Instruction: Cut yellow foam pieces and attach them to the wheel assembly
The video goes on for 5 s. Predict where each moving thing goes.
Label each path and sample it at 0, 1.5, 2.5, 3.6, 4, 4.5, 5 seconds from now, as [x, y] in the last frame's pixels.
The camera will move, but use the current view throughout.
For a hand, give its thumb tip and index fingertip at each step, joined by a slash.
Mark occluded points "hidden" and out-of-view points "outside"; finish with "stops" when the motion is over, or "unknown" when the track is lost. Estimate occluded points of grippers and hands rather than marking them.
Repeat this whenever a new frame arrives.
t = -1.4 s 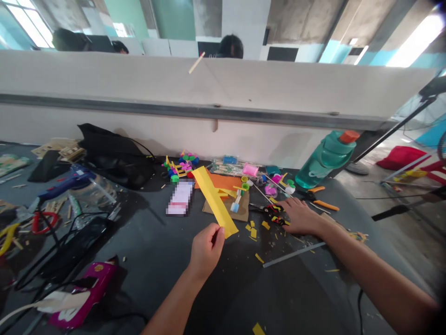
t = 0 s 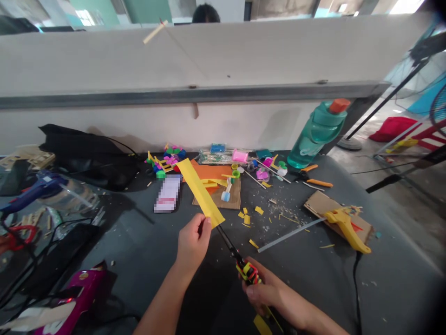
long yellow foam strip: [201, 193] [220, 205] [203, 284] [212, 276] [206, 277] [205, 275] [200, 274]
yellow and black snips: [246, 269] [269, 205] stops
left hand: [209, 220]/[207, 231] [225, 232]/[223, 246] [214, 292]/[215, 289] [212, 280]/[206, 285] [200, 285]/[198, 290] [199, 277]/[193, 287] [224, 310]/[226, 273]
right hand: [248, 292]/[241, 279] [280, 219]/[277, 205] [241, 268]/[233, 272] [238, 263]/[240, 267] [240, 262]/[241, 267] [241, 261]/[242, 267] [239, 259]/[241, 263]

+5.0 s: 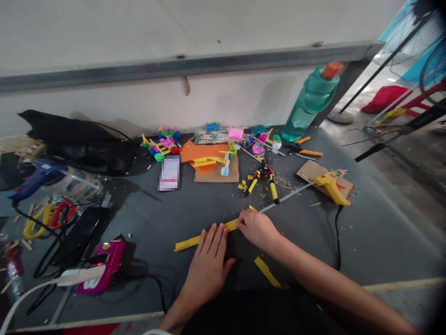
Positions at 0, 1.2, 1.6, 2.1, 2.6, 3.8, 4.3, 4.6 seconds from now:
left hand: [230, 257]/[230, 231] [231, 258]/[228, 231] [231, 258]/[228, 231] [232, 259]/[229, 231] [231, 259]/[229, 231] [213, 267]/[214, 242] [227, 257]/[226, 234] [227, 256]/[226, 234]
right hand: [240, 221]/[242, 224] [241, 220]/[242, 224] [248, 220]/[247, 223] [241, 245]/[236, 226] [240, 248]/[233, 228] [244, 246]/[237, 229] [237, 248]/[230, 230] [254, 242]/[248, 224]

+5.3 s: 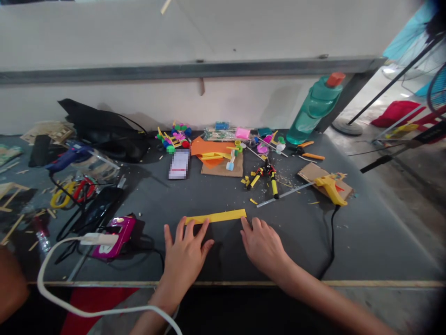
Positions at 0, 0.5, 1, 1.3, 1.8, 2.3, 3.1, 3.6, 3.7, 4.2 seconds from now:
long yellow foam strip: [215, 217] [212, 219] [228, 206] [243, 186] [245, 139] [245, 137] [245, 141] [243, 138] [247, 137] [242, 137]
bottle-cap wheel assembly: [231, 158] [231, 158] [231, 158] [231, 158] [232, 154] [232, 149] [230, 153] [229, 157] [229, 156] [232, 159]
left hand: [209, 240]/[210, 221] [191, 227]/[185, 221] [198, 200]/[205, 203] [223, 161]/[229, 164] [243, 158]/[239, 152] [233, 150]/[234, 151] [234, 153]/[230, 156] [230, 152]/[229, 158] [224, 149]/[224, 156] [227, 161]/[230, 159]
right hand: [245, 232]/[244, 218] [244, 219]/[245, 219] [240, 190]/[237, 174] [230, 179]/[232, 183] [243, 130]/[244, 139] [236, 144]/[234, 142] [234, 149]/[232, 149] [234, 148]/[234, 154] [237, 146]/[236, 152] [238, 151]/[240, 154]

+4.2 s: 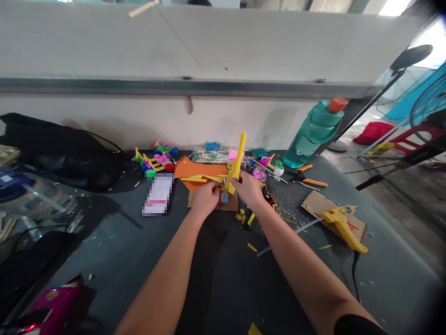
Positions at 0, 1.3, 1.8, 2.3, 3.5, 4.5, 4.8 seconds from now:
long yellow foam strip: [237, 163] [230, 159] [230, 160] [230, 174] [240, 188] [234, 182] [232, 181]
left hand: [219, 190]/[223, 189] [228, 189]/[223, 184] stops

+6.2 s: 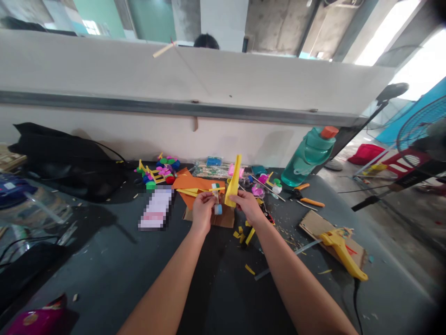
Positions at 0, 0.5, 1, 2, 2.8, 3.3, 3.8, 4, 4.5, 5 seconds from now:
long yellow foam strip: [234, 181] [233, 181] [235, 177] [249, 175] [234, 181] [234, 183] [240, 178] [239, 178] [242, 197] [240, 189]
bottle-cap wheel assembly: [217, 198] [218, 199] [222, 199] [222, 199] [224, 200] stops
left hand: [218, 196]/[211, 194] [219, 197]/[214, 195] [223, 199]/[219, 195] [225, 200]/[223, 196] [224, 202]/[222, 195] [227, 201]/[226, 195] [228, 201]/[227, 198] [227, 200]/[227, 197] stops
right hand: [230, 196]/[228, 199] [230, 195]/[228, 199] [228, 198]/[227, 198] [234, 192]/[234, 191] [229, 199]/[228, 197] stops

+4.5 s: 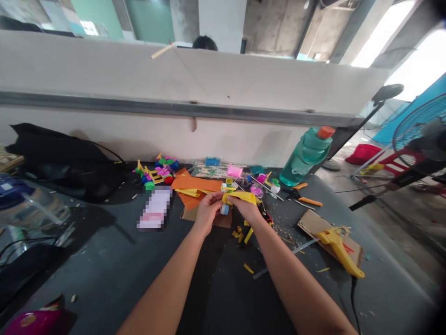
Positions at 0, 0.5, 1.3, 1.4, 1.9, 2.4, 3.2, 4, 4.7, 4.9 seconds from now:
long yellow foam strip: [240, 196] [238, 189] [241, 191] [243, 190] [233, 191] [227, 194] [234, 197] [226, 195] stops

